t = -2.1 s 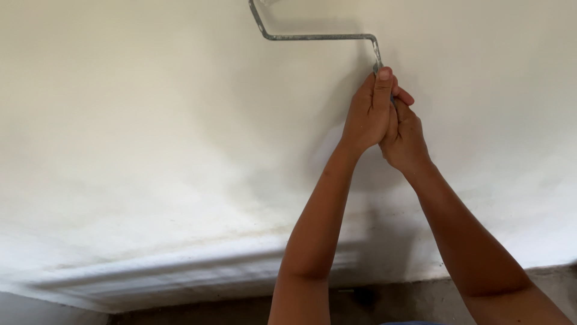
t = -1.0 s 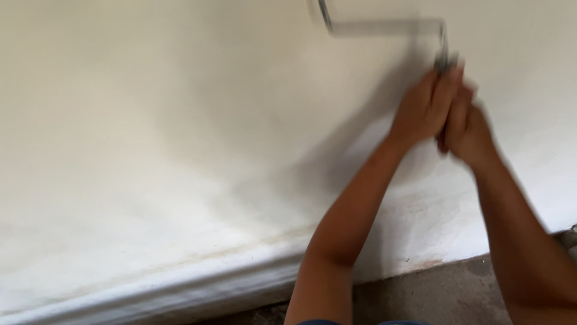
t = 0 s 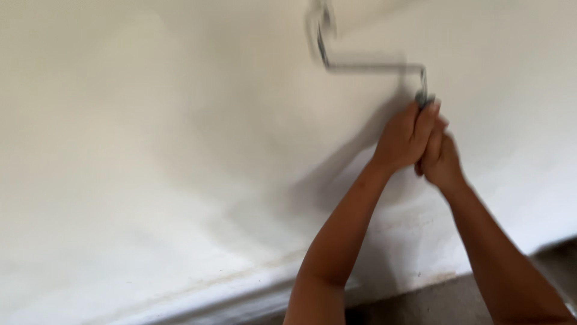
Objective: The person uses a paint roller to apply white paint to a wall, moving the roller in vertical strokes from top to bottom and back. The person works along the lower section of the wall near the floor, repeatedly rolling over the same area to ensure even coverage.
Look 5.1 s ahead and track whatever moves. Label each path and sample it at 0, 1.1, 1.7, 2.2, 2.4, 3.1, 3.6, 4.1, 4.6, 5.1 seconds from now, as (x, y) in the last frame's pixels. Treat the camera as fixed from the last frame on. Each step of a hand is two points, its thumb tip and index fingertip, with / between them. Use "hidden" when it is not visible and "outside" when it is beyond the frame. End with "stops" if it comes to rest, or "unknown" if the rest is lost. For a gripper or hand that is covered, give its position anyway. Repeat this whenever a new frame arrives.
paint roller with white sleeve and metal frame: (392, 68) (483, 72) (442, 164) (424, 15) (429, 144) (502, 54) (487, 105) outside (501, 111) outside
left hand: (430, 114)/(434, 123) (539, 107)/(543, 121) (479, 189)/(487, 199) (472, 72)/(475, 86) (479, 162)/(482, 172) (574, 74)/(576, 90) (543, 132)/(545, 140) outside (566, 129)/(570, 145) (566, 22)/(571, 42)
right hand: (438, 127)/(417, 157) (536, 127)/(508, 131) (523, 191)/(500, 193) (491, 79)/(462, 83) (482, 176)/(469, 168) (561, 108)/(541, 100) (535, 154)/(535, 135) (574, 45)/(542, 68) (557, 157)/(535, 162) (564, 50)/(531, 71)

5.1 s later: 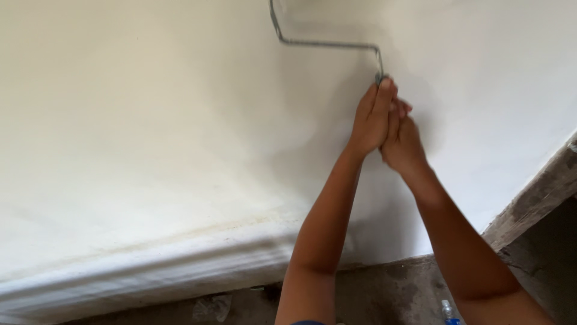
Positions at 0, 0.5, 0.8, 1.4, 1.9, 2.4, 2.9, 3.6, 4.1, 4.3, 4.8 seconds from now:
paint roller with white sleeve and metal frame: (344, 45) (352, 46) (368, 142) (384, 99) (395, 72) (398, 70) (395, 199) (377, 123) (380, 217) (390, 222) (372, 241)
left hand: (385, 83)/(396, 101) (388, 90)/(396, 105) (398, 160)/(405, 174) (421, 130)/(428, 148) (437, 106)/(439, 125) (436, 105)/(441, 124) (421, 225)/(428, 238) (408, 157)/(415, 165) (403, 234)/(413, 246) (416, 243)/(427, 256) (400, 260)/(408, 270)
right hand: (393, 107)/(385, 119) (395, 111)/(385, 129) (398, 179)/(400, 166) (426, 154)/(407, 164) (446, 131)/(423, 136) (446, 129)/(429, 157) (424, 243)/(422, 234) (416, 180)/(404, 164) (412, 252)/(406, 242) (429, 266)/(418, 264) (411, 284)/(401, 270)

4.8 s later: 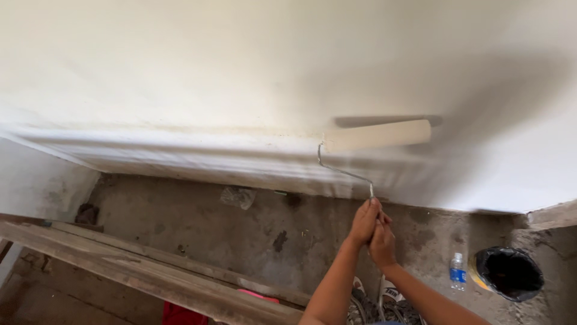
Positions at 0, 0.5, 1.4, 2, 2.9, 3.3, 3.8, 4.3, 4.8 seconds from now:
paint roller with white sleeve and metal frame: (355, 176) (343, 165) (316, 189) (317, 180) (316, 190) (318, 193) (318, 175) (319, 190) (321, 186)
left hand: (374, 198)/(380, 209) (355, 184)/(361, 193) (324, 203)/(327, 209) (326, 197)/(329, 200) (325, 205)/(327, 207) (327, 205)/(330, 210) (327, 193)/(330, 193) (328, 205)/(330, 208) (331, 201)/(334, 208)
right hand: (379, 222)/(376, 210) (360, 198)/(358, 191) (328, 210)/(320, 216) (326, 202)/(324, 199) (324, 211)/(321, 212) (327, 214)/(319, 218) (328, 197)/(325, 194) (327, 212)/(323, 213) (331, 208)/(328, 207)

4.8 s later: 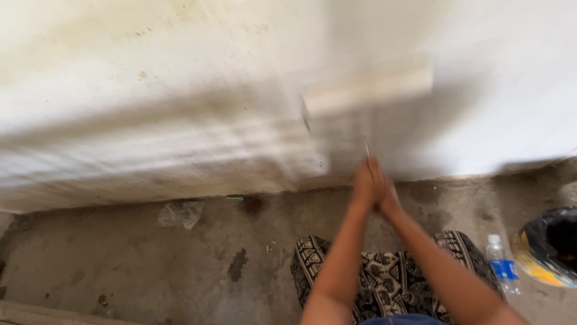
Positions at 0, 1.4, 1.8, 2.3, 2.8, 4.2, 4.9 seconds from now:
paint roller with white sleeve and metal frame: (348, 137) (367, 102) (356, 157) (355, 192) (350, 140) (352, 182) (352, 186)
left hand: (375, 161)/(381, 178) (396, 135)/(394, 141) (380, 173)/(380, 178) (372, 205)/(378, 221) (370, 168)/(378, 177) (370, 195)/(376, 212) (365, 192)/(375, 207)
right hand: (378, 173)/(369, 177) (389, 151)/(387, 139) (373, 192)/(375, 180) (372, 227)/(369, 239) (384, 184)/(373, 187) (373, 208)/(367, 221) (372, 202)/(362, 213)

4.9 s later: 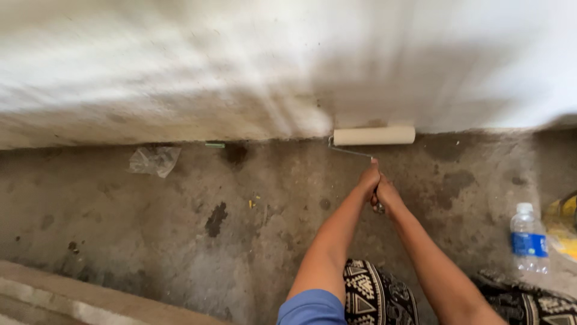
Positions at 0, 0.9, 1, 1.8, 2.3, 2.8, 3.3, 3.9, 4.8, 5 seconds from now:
paint roller with white sleeve and metal frame: (359, 153) (359, 157) (360, 157) (362, 163) (361, 159) (357, 102) (363, 142) (368, 148) (363, 153) (365, 149)
left hand: (374, 159)/(384, 177) (375, 165)/(386, 182) (375, 165)/(385, 183) (377, 167)/(388, 184) (379, 167)/(389, 184) (380, 133)/(391, 147) (381, 159)/(391, 178) (386, 152)/(395, 172) (381, 158)/(391, 178) (381, 159)/(392, 176)
right hand: (381, 172)/(369, 184) (383, 179)/(372, 194) (385, 182)/(373, 196) (386, 184)/(375, 196) (388, 181)/(378, 197) (395, 152)/(379, 171) (391, 175)/(380, 196) (393, 171)/(380, 180) (389, 171)/(379, 190) (389, 182)/(376, 194)

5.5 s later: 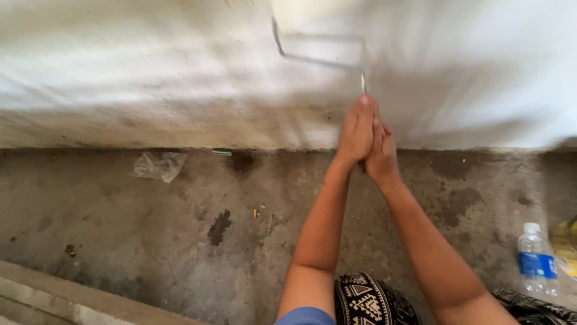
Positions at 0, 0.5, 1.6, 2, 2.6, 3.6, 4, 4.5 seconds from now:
paint roller with white sleeve and metal frame: (336, 65) (333, 101) outside (330, 93) (330, 78) (428, 115) outside (431, 83)
left hand: (362, 105)/(372, 123) (357, 127)/(364, 144) (322, 38)/(336, 67) (355, 120)/(362, 135) (357, 107)/(363, 120) (455, 139)/(458, 155) (486, 47)/(487, 71) (462, 114)/(464, 134)
right hand: (378, 124)/(361, 134) (368, 144)/(348, 157) (334, 27)/(323, 28) (359, 135)/(351, 142) (359, 121)/(347, 133) (459, 155)/(441, 156) (468, 83)/(465, 85) (449, 142)/(450, 135)

